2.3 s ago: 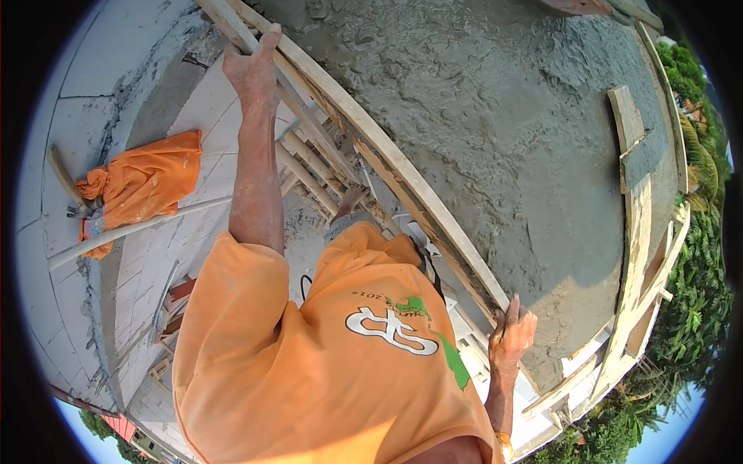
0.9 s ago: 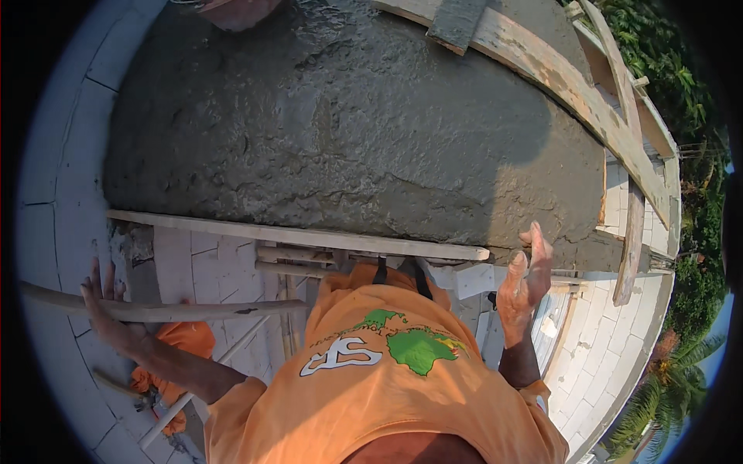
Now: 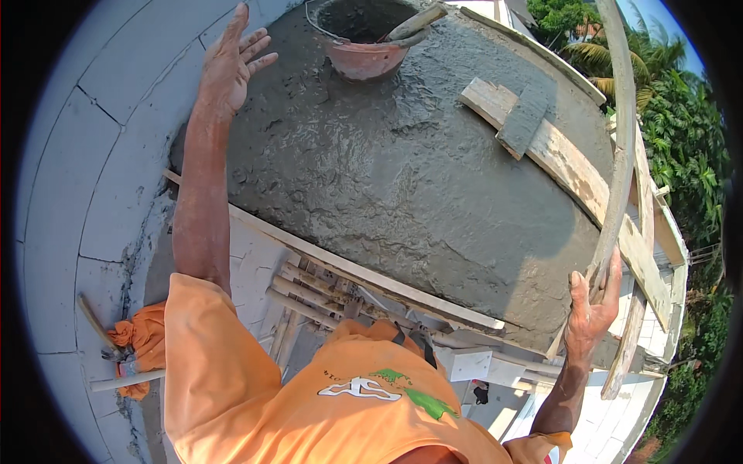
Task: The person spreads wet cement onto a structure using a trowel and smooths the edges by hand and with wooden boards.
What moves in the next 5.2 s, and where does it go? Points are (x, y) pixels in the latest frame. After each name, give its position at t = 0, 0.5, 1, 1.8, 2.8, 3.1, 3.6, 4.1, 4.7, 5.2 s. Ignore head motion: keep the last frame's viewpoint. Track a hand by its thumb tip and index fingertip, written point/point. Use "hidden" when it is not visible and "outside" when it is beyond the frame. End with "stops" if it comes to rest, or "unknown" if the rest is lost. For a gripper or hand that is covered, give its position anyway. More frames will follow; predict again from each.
long thin wooden strip: (625, 145) (602, 164) (560, 137) (452, 92) stops
cement-coated bucket: (366, 32) (378, 32) (370, 18) (323, 31) (304, 64) (297, 62) (301, 65) (283, 71) (258, 72) (182, 124)
wooden-handled trowel: (392, 35) (392, 35) (389, 39) (351, 86) (336, 66) (325, 22) (312, 63) (315, 79) (266, 112) (238, 96)
left hand: (242, 12)/(246, 16) (350, 14)/(341, 30) (318, 34)/(307, 26) (266, 106)/(231, 65) (259, 131)/(235, 98) (253, 127)/(231, 95) (251, 135)/(227, 102) (242, 137)/(217, 105) (214, 156)/(196, 125) (179, 176)/(155, 170)
right hand: (577, 274)/(612, 245) (596, 291)/(617, 274) (589, 245)/(606, 226) (397, 69)/(412, 80) (376, 79)/(334, 59) (375, 57)/(322, 29) (361, 83)/(311, 63) (365, 87)/(317, 61) (281, 134)/(283, 110) (229, 129)/(264, 101)

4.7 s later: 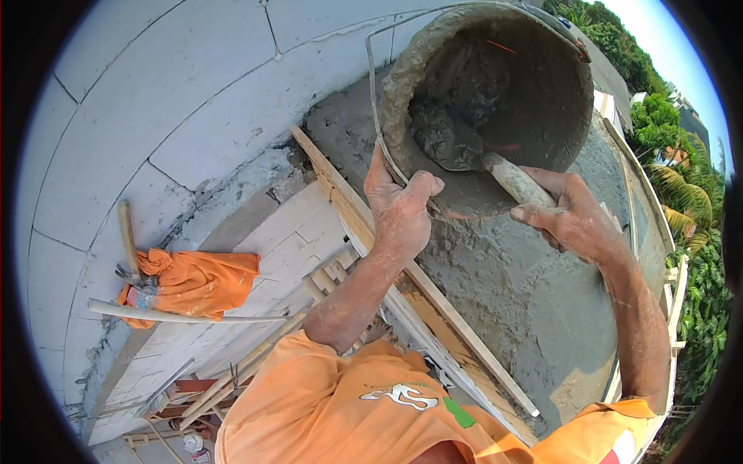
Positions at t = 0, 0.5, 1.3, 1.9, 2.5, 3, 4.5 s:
cement-coated bucket: (485, 110) (375, 101) (376, 118) (368, 117) (360, 113) (394, 106) (396, 101)
wooden-handled trowel: (484, 160) (477, 133) (454, 249) (469, 257) (499, 222) (430, 96) (440, 133)
left hand: (433, 177)/(420, 126) (354, 157)/(320, 129) (359, 178)/(355, 173) (357, 180)/(342, 167) (356, 173)/(344, 170) (372, 175)/(342, 147) (366, 167)/(334, 129)
right hand: (521, 212)/(515, 179) (522, 199)/(515, 166) (478, 302)/(477, 257) (489, 310)/(487, 266) (517, 285)/(524, 233) (474, 142)/(445, 107) (481, 194)/(463, 154)

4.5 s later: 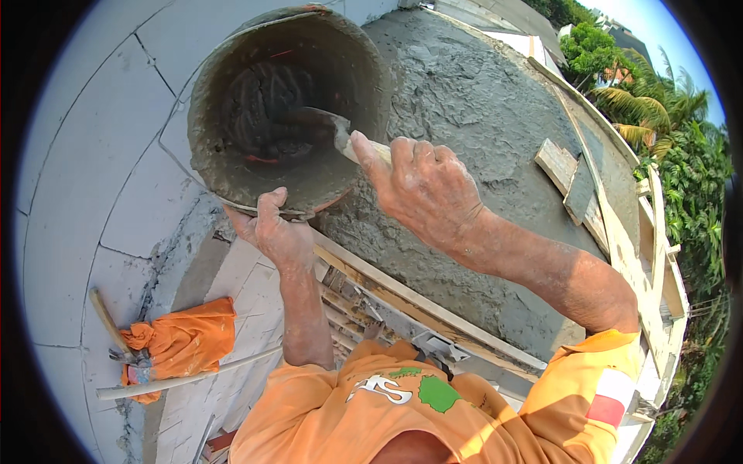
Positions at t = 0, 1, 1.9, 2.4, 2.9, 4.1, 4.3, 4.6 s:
cement-coated bucket: (290, 114) (344, 118) (326, 118) (326, 117) (327, 121) (321, 126) (257, 130) (183, 167)
wooden-handled trowel: (340, 130) (405, 93) (346, 129) (367, 130) (371, 129) (322, 155) (355, 141) (407, 200)
left hand: (280, 187)/(242, 161) (334, 189)/(290, 156) (314, 193)/(273, 163) (308, 199)/(264, 166) (305, 197)/(270, 161) (295, 199)/(261, 162) (242, 202)/(199, 178) (188, 239)/(141, 230)
right hand: (401, 174)/(369, 142) (454, 156)/(438, 103) (405, 164)/(402, 129) (417, 168)/(401, 137) (440, 152)/(394, 128) (374, 189)/(367, 168) (415, 179)/(402, 153) (449, 231)/(449, 197)

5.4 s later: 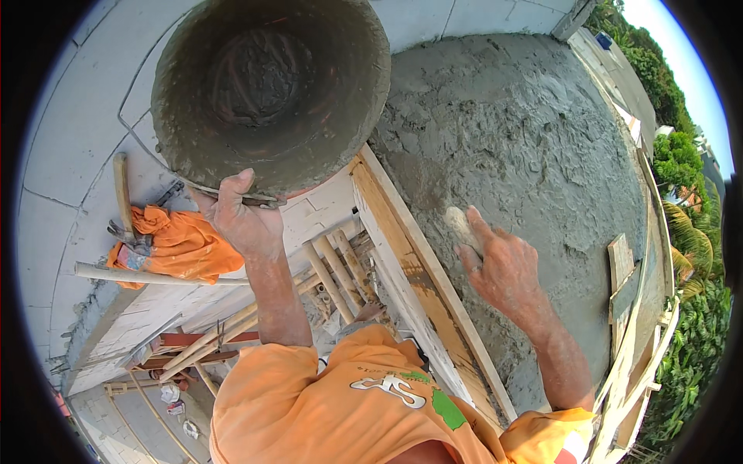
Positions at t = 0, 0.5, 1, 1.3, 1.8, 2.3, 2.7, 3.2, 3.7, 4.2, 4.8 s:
cement-coated bucket: (271, 90) (268, 86) (346, 96) (345, 85) (316, 101) (328, 124) (348, 124) (283, 138) (228, 159) (253, 136) (258, 114)
wooden-handled trowel: (446, 205) (512, 103) (401, 103) (400, 48) (420, 97) (386, 200) (338, 192) (445, 120) (395, 112) (451, 119) (590, 250)
left hand: (245, 175)/(193, 143) (246, 170)/(199, 138) (317, 186)/(275, 138) (309, 188)/(259, 139) (281, 194)/(241, 146) (297, 195)/(260, 149) (291, 205)/(282, 157) (227, 208)/(222, 174) (171, 255)/(173, 219) (172, 215)/(186, 183) (200, 184)/(182, 163)
right hand: (469, 246)/(480, 202) (531, 202)/(558, 137) (461, 163)/(424, 118) (456, 143)/(433, 78) (486, 189)/(473, 112) (430, 251)/(435, 206) (382, 236)/(374, 232) (517, 178)/(489, 163) (420, 157)/(426, 118) (456, 179)/(476, 144) (579, 286)/(599, 265)

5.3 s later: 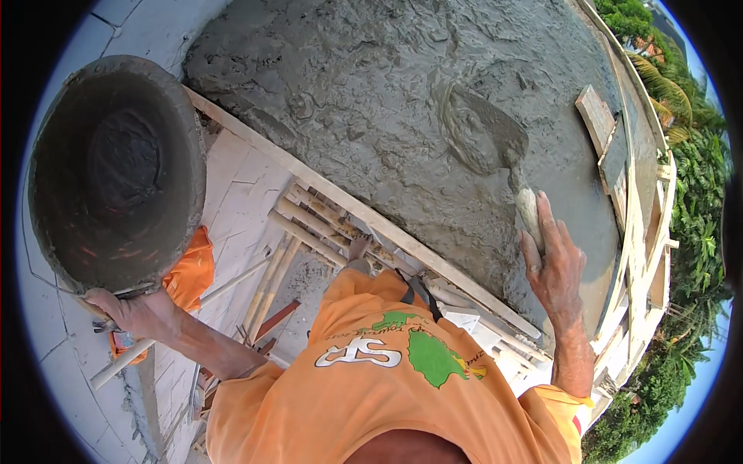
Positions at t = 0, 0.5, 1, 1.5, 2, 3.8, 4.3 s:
cement-coated bucket: (116, 176) (127, 172) (131, 176) (139, 166) (141, 168) (137, 162) (134, 164)
wooden-handled trowel: (515, 169) (510, 245) (538, 226) (534, 273) (530, 278) (524, 146) (487, 235)
left hand: (104, 266)/(84, 261) (105, 280)/(90, 259) (111, 284)/(98, 261) (106, 291)/(103, 253) (110, 293)/(103, 256) (106, 284)/(102, 246) (104, 278)/(100, 243)
right hand: (528, 235)/(544, 191) (533, 291)/(542, 255) (550, 277)/(560, 247) (549, 316)/(554, 293) (546, 320)/(554, 296) (530, 221)/(544, 181) (522, 283)/(515, 256)

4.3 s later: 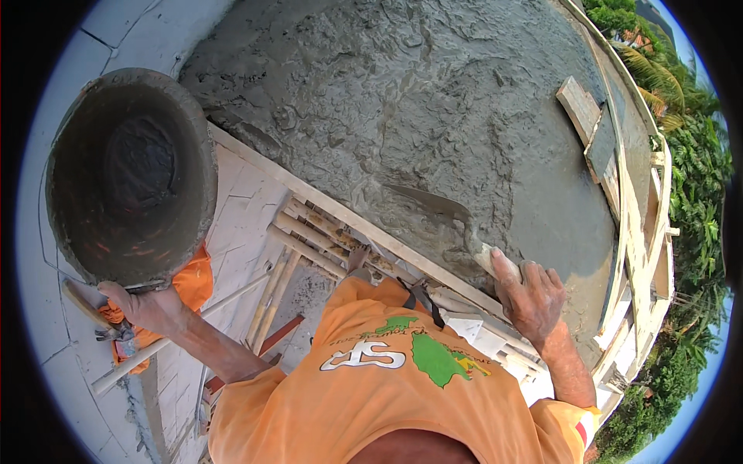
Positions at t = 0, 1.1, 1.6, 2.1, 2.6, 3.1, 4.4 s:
cement-coated bucket: (132, 179) (144, 176) (143, 187) (134, 202) (125, 227) (135, 193) (139, 188)
wooden-handled trowel: (470, 230) (550, 299) (550, 293) (567, 161) (500, 151) (491, 143) (535, 127)
left hand: (105, 284)/(102, 252) (108, 297)/(105, 249) (119, 310)/(108, 273) (118, 335)/(109, 294) (114, 341)/(106, 311) (108, 307)/(100, 279) (114, 304)/(109, 274)
right hand: (511, 277)/(498, 248) (562, 332)/(567, 314) (557, 332)/(566, 313) (576, 214)/(587, 180) (542, 186)/(528, 157) (528, 188)/(517, 157) (547, 181)/(557, 136)

